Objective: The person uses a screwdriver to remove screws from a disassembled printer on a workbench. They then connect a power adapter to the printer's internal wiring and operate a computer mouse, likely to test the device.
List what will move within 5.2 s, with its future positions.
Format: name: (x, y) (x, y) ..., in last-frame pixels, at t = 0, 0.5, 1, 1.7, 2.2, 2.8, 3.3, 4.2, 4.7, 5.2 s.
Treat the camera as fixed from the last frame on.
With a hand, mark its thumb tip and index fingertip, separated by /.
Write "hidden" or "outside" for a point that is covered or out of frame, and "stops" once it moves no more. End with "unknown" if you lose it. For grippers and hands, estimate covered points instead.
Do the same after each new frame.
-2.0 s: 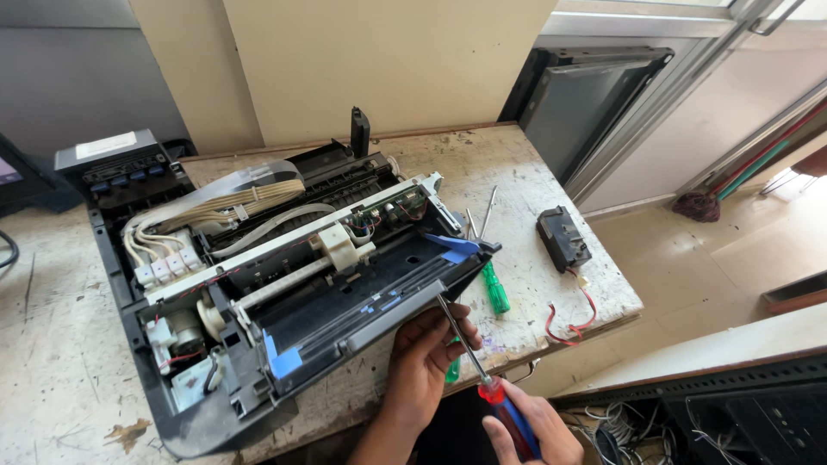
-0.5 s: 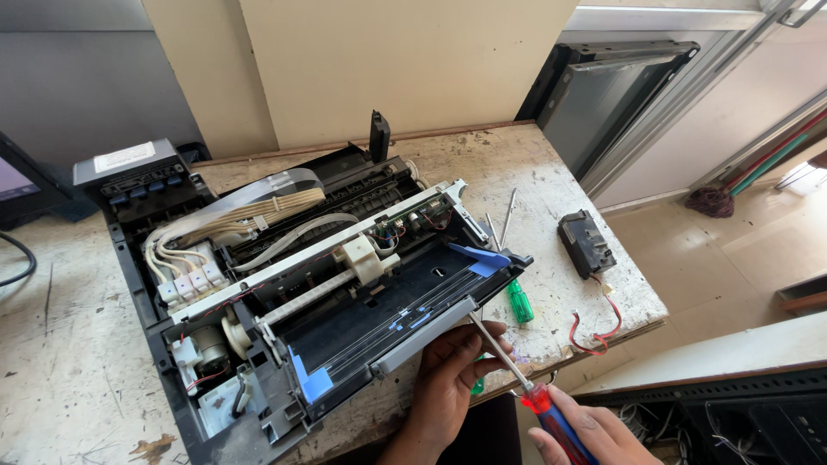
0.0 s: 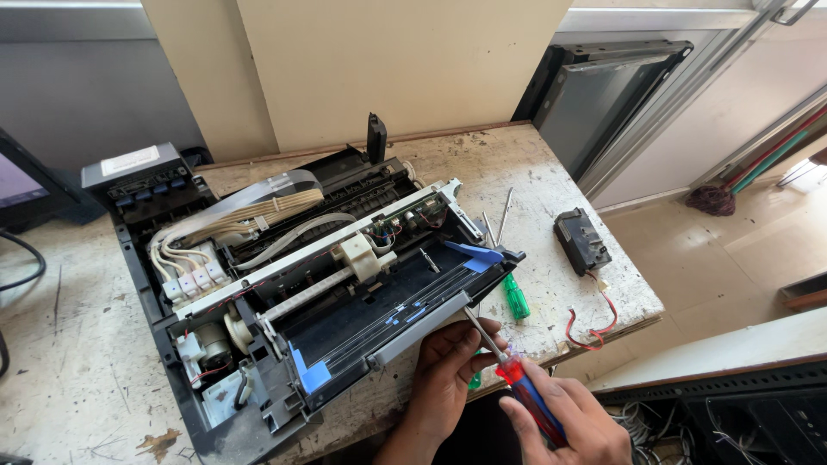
red and blue handled screwdriver: (516, 377) (502, 359) (501, 354) (498, 351) (498, 346) (487, 340) (492, 343) (495, 345) (476, 330) (491, 347)
left hand: (471, 331)/(491, 327) (460, 324)/(477, 321) (456, 320)/(469, 314) (456, 317)/(464, 311) (471, 344)/(483, 323) (472, 335)/(478, 316) (477, 334)/(481, 317) (456, 332)/(448, 307) stops
right hand: (509, 403)/(526, 351) (494, 383)/(522, 351) (494, 379)/(522, 355) (488, 375)/(517, 354) (491, 368)/(518, 347) (516, 410)/(545, 386) (515, 413)/(548, 389) (510, 404)/(545, 369) (536, 361)/(525, 363) (512, 406)/(538, 393)

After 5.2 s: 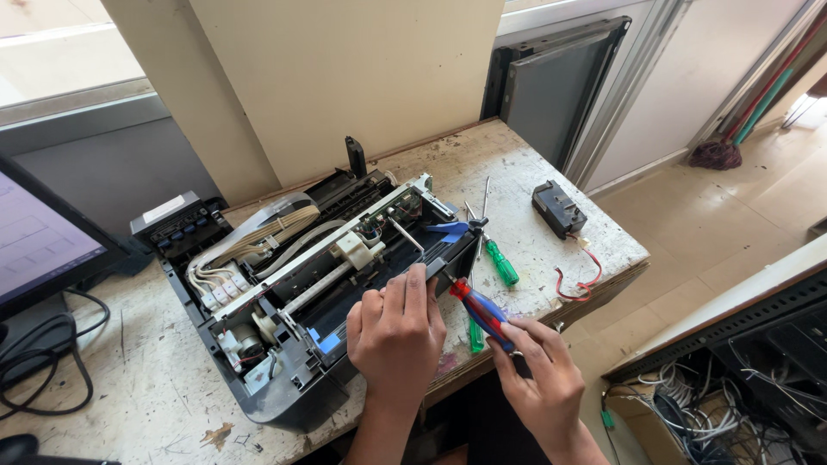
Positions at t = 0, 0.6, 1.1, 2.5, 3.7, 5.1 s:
right hand: (493, 340)/(508, 322) (493, 335)/(505, 315) (491, 337)/(503, 316) (491, 335)/(502, 315) (496, 309)/(496, 294) (498, 317)/(508, 329)

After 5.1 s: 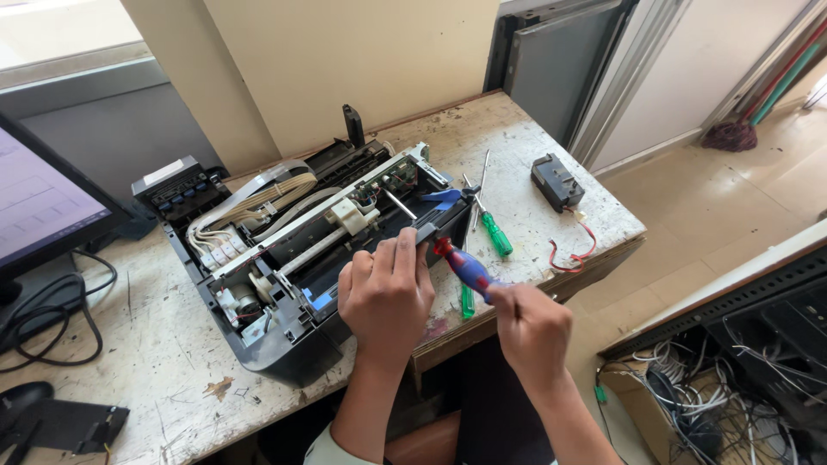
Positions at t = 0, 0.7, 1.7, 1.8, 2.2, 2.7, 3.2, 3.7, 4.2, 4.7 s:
red and blue handled screwdriver: (450, 253) (453, 260) (450, 256) (450, 255) (449, 254) (452, 259) (477, 277) (477, 277) (487, 292) (489, 290)
left hand: (418, 245)/(408, 230) (420, 250)/(408, 233) (418, 250)/(408, 232) (417, 248)/(407, 232) (416, 249)/(407, 232) (418, 249)/(408, 233) (451, 263)/(456, 247) stops
right hand: (492, 283)/(502, 296) (483, 303)/(498, 280) (480, 296)/(494, 276) (480, 296)/(495, 275) (475, 294)/(492, 274) (478, 300)/(496, 282) (510, 316)/(521, 299) (510, 322)/(522, 306) (519, 336)/(533, 318) (520, 333)/(536, 314)

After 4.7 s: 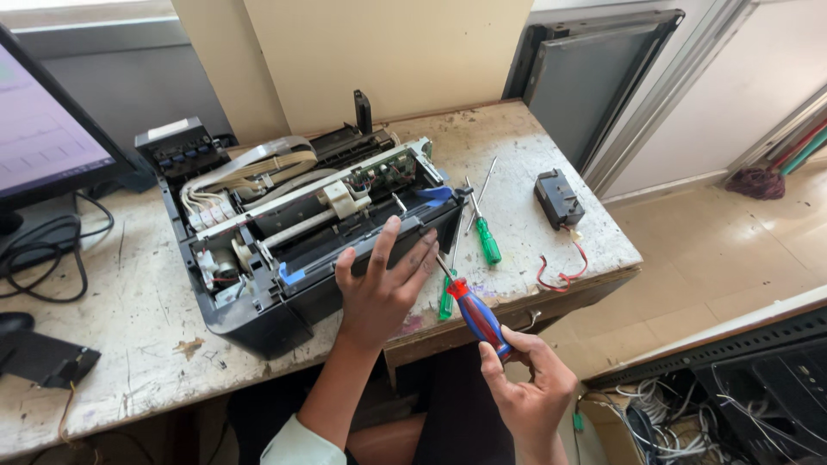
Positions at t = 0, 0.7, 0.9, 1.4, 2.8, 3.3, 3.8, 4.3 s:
red and blue handled screwdriver: (463, 294) (446, 267) (445, 266) (447, 269) (442, 268) stops
right hand: (486, 343)/(505, 326) (467, 310)/(487, 292) (465, 309)/(485, 291) (475, 304)/(484, 296) (460, 321)/(488, 306) stops

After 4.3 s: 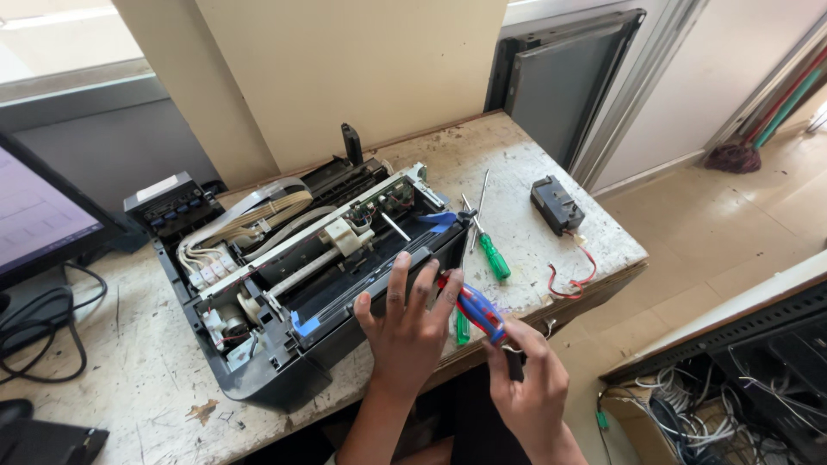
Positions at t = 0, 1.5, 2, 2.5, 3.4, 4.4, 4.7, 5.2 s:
right hand: (484, 340)/(512, 325) (485, 328)/(504, 332) (491, 332)/(500, 327) (488, 329)/(503, 316) (485, 337)/(500, 311) stops

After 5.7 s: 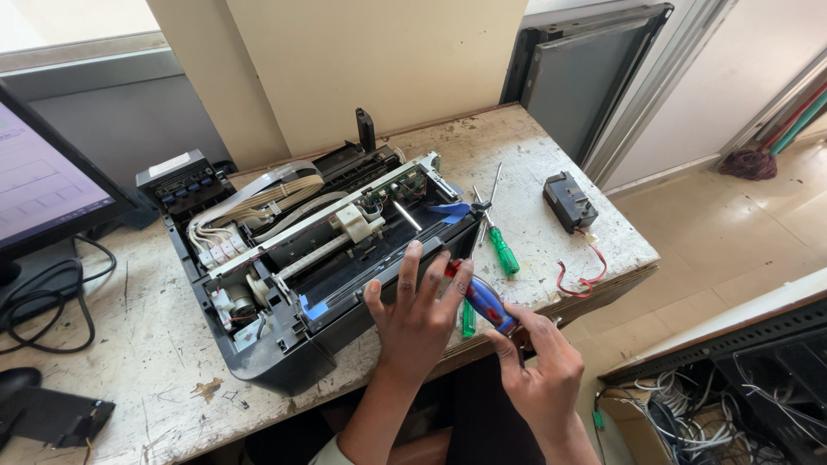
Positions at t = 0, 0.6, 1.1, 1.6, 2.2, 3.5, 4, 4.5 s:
red and blue handled screwdriver: (467, 279) (467, 276) (469, 279) (459, 266) (529, 322) (501, 286) stops
disassembled black printer: (300, 244) (300, 244) (300, 244) (304, 245) (303, 253) (287, 264) stops
left hand: (454, 284)/(465, 263) (454, 281)/(464, 261) (448, 289)/(463, 261) (410, 258)/(404, 249) (402, 265)/(399, 256) (359, 312)/(353, 304) stops
right hand: (493, 327)/(511, 303) (493, 314)/(504, 306) (486, 328)/(506, 293) (482, 316)/(504, 289) (580, 359)/(592, 337) (525, 334)/(552, 318) stops

